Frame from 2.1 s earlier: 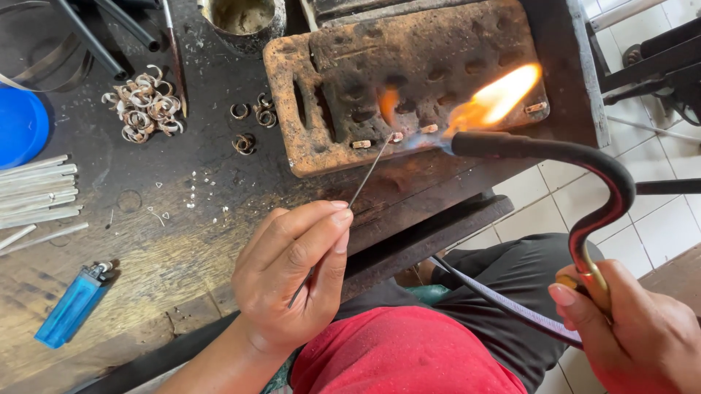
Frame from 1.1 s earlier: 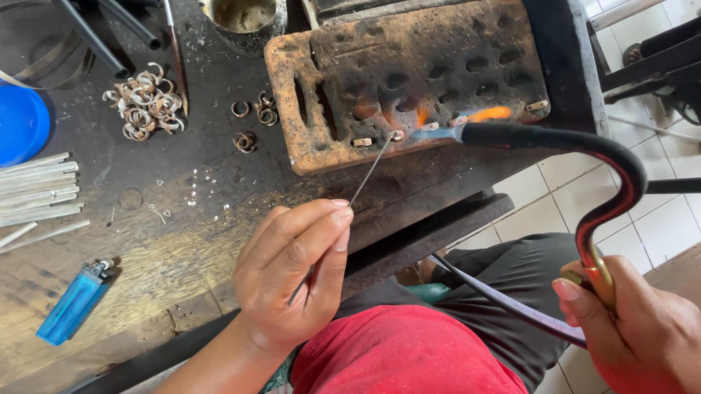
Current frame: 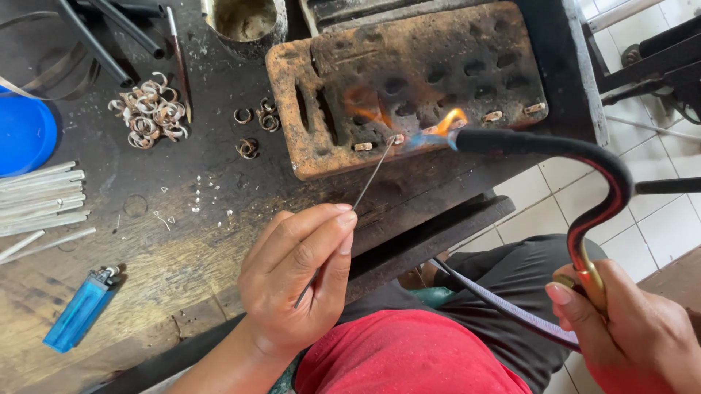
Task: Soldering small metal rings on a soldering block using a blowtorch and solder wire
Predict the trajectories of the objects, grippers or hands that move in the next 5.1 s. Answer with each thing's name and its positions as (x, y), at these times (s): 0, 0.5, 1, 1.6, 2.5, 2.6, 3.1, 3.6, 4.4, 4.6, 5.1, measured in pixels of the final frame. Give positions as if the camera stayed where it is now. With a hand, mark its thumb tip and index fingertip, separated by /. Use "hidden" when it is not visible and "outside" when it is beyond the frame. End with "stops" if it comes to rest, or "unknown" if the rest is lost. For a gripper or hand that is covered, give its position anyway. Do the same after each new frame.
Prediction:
gas blowtorch with curved neck: (620, 188) (612, 186) (615, 188) (637, 180) (611, 181) (602, 185) stops
right hand: (566, 289)/(564, 295) (563, 288)/(563, 292) (565, 290)/(574, 303) (573, 283)/(571, 291) (560, 284)/(562, 285) (557, 288)/(561, 291) (556, 289)/(564, 292) (557, 286)/(562, 290) (553, 285)/(565, 299) stops

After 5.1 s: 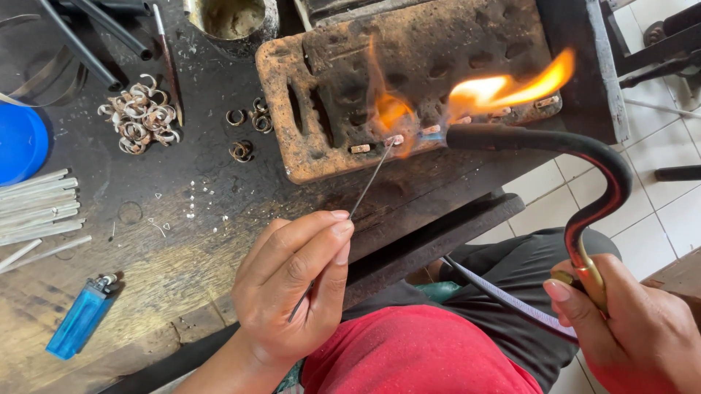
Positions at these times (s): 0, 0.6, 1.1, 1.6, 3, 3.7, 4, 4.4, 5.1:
gas blowtorch with curved neck: (619, 183) (617, 181) (612, 182) (615, 180) (645, 162) (632, 131) (641, 129) (642, 130) (559, 148)
thin metal soldering rod: (350, 214) (349, 215) (349, 214) (350, 214) (346, 220) (368, 244) (375, 229) (376, 230) (301, 254)
left hand: (345, 245)/(349, 231) (343, 244)/(347, 231) (342, 247)/(349, 231) (342, 249)/(349, 230) (336, 254)/(340, 239) (361, 270)/(362, 256) (371, 254)/(374, 243) (371, 255)/(374, 242) (294, 282)/(297, 269)
right hand: (564, 285)/(564, 292) (562, 287)/(562, 283) (560, 290)/(568, 292) (562, 289)/(571, 297) (572, 283)/(578, 287) (554, 264)/(576, 282) (554, 262)/(580, 282) (554, 264)/(570, 279) (541, 271)/(575, 281)

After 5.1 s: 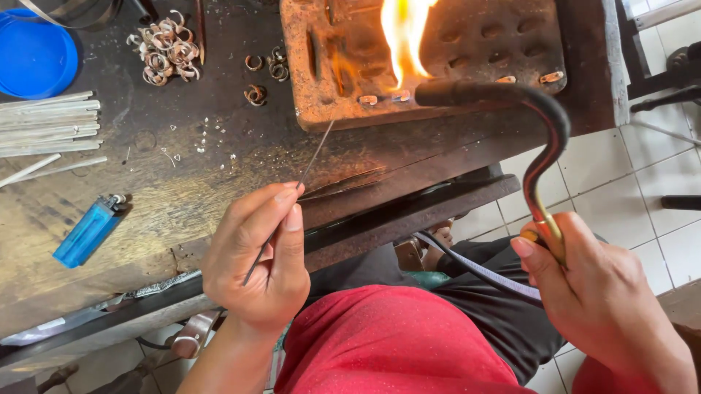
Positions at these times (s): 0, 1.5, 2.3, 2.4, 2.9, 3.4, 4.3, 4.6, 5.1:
gas blowtorch with curved neck: (558, 130) (629, 144) (645, 148) (649, 148) (647, 148) (640, 152) (636, 151) (621, 151) (590, 139)
thin metal soldering rod: (300, 184) (388, 160) stops
left hand: (290, 209)/(294, 196) (379, 190)/(381, 175) (378, 190)/(380, 175) (380, 188)/(381, 173) (379, 190)/(382, 175) (378, 190)/(384, 175) (377, 188)/(379, 176) (377, 188)/(380, 176) (371, 187)/(377, 178)
right hand: (526, 247)/(558, 260) (593, 249)/(598, 256) (589, 254)/(607, 274) (590, 256)/(600, 268) (588, 256)/(596, 265) (583, 256)/(602, 278) (575, 258)/(595, 276) (571, 260)/(570, 254) (567, 248)/(596, 269)

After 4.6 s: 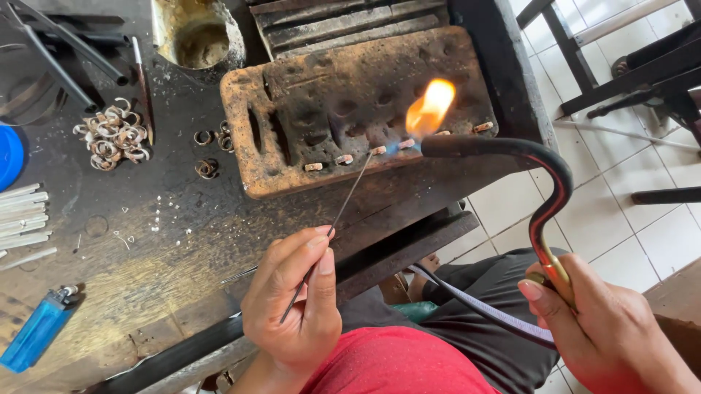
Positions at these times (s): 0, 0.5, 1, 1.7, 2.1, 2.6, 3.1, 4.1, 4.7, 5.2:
gas blowtorch with curved neck: (562, 182) (532, 174) (553, 163) (590, 165) (598, 166) (578, 176) (580, 177) (586, 176) (578, 177) (572, 179)
right hand: (534, 292)/(534, 284) (527, 280)/(558, 299) (545, 279)/(560, 290) (552, 281)/(565, 293) (550, 280)/(558, 290) (546, 290)/(548, 286) (543, 291)/(546, 282) (548, 290)/(557, 299) (543, 290)/(563, 303) (542, 291)/(560, 302)

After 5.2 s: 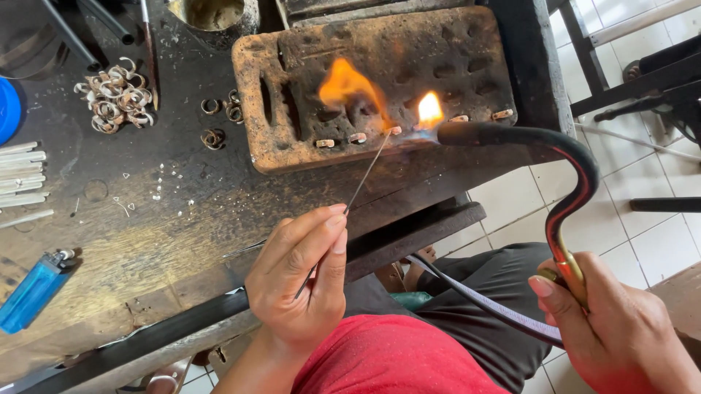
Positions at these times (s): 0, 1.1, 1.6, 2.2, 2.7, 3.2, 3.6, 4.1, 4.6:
gas blowtorch with curved neck: (587, 176) (602, 170) (656, 152) (596, 176) (596, 176) (617, 171) (605, 174) (606, 176) (591, 181)
right hand: (546, 287)/(563, 299) (552, 282)/(556, 288) (567, 274)/(564, 296) (550, 289)/(557, 292) (548, 291)/(560, 294) (557, 284)/(556, 283) (551, 287)/(562, 294) (552, 287)/(570, 306) (548, 294)/(556, 286)

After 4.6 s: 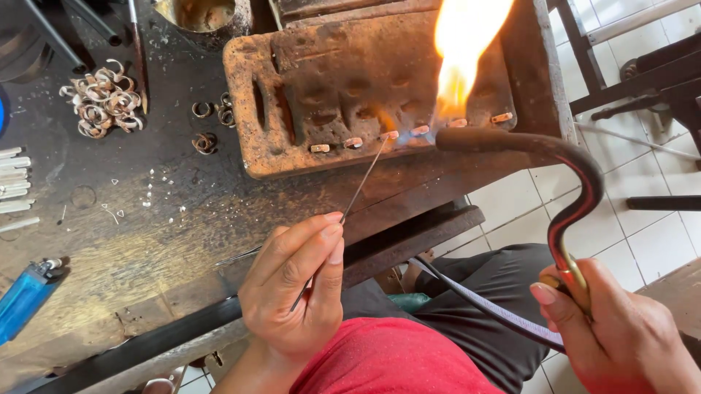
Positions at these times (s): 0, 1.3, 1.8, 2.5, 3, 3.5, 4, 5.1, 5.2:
gas blowtorch with curved neck: (592, 184) (613, 177) (593, 181) (598, 182) (605, 181) (666, 161) (603, 167) (622, 160) (656, 152)
thin metal soldering rod: (345, 214) (343, 216) (345, 216) (345, 214) (345, 215) (341, 214) (381, 210) (373, 211) (373, 212)
left hand: (339, 244)/(338, 233) (338, 246)/(336, 234) (340, 244)/(339, 229) (342, 244)/(340, 229) (340, 244)/(339, 229) (334, 245)/(333, 230) (372, 240)/(371, 228) (363, 237)/(366, 225) (365, 237)/(365, 225)
right hand: (548, 299)/(556, 290) (552, 288)/(569, 310) (543, 296)/(552, 292) (546, 292)/(559, 302) (548, 291)/(554, 297) (565, 273)/(560, 292) (568, 285)/(577, 295) (575, 279)/(584, 293) (586, 275)/(589, 286)

